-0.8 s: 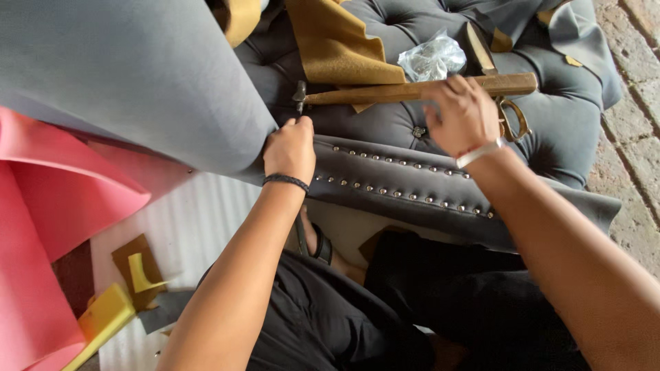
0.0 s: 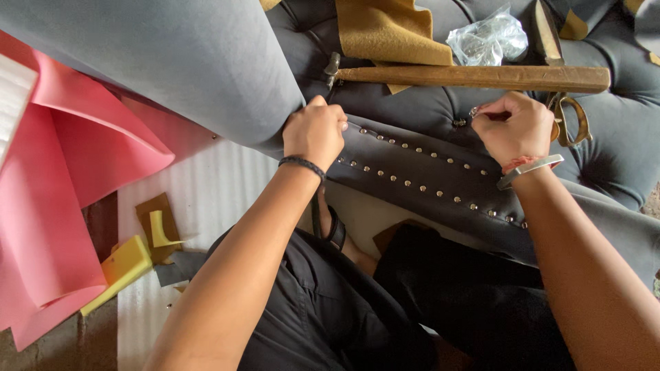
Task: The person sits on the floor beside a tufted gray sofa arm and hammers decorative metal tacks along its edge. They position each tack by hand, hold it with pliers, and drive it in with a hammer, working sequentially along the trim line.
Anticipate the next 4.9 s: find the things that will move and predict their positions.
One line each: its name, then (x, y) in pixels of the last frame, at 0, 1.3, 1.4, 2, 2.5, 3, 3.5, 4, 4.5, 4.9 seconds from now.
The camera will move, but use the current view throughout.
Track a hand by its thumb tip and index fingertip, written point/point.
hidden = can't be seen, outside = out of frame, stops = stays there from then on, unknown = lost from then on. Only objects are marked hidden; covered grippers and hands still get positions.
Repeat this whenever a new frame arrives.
large brass-handled scissors: (557, 70) (577, 94) (584, 107) (488, 195) (443, 184) (445, 176) (433, 189) (474, 213) (456, 181) (456, 183)
left hand: (341, 121)/(343, 123) (340, 133)/(358, 122) (343, 133)/(361, 121) (342, 139)/(363, 124) (345, 138)/(365, 126) (348, 135)/(366, 126) (346, 133)/(363, 128) (350, 136)/(359, 130) (351, 136)/(362, 135) (354, 136)/(368, 134)
right hand: (478, 114)/(483, 112) (568, 135)/(584, 141) (570, 140)/(596, 161) (514, 225)/(524, 245) (473, 200)/(513, 240) (468, 197)/(517, 227) (437, 224)/(474, 242) (480, 260)/(498, 266) (473, 220)/(509, 209) (481, 220)/(512, 207)

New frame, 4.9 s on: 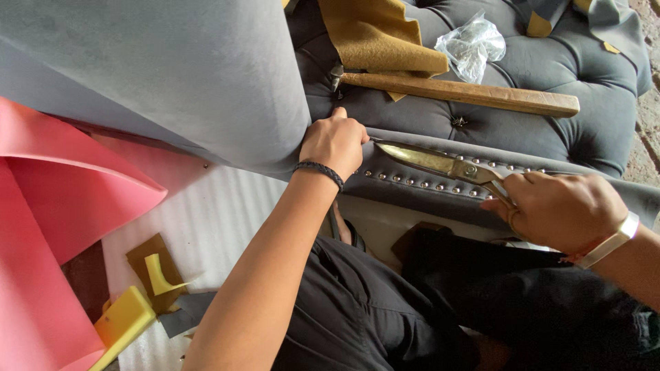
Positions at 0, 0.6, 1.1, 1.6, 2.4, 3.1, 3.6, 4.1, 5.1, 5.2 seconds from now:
large brass-handled scissors: (468, 172) (455, 181) (443, 191) (447, 194) (463, 191) (451, 193) (430, 203) (392, 223) (385, 224) (385, 223)
left hand: (352, 142)/(365, 139) (354, 141)/(368, 136) (470, 186)/(449, 190) (470, 170)/(447, 179) (475, 168)/(457, 174) (460, 166)/(446, 174) (456, 179)/(432, 187) (447, 183)/(425, 189) (408, 189)/(394, 192) (410, 189)/(395, 193)
right hand: (489, 203)/(513, 188) (466, 217)/(507, 217) (458, 214)/(481, 219) (452, 214)/(474, 219) (461, 215)/(490, 218) (451, 223)/(479, 224) (426, 220)/(453, 232) (418, 243)/(407, 275) (380, 249)/(396, 270) (381, 249)/(394, 270)

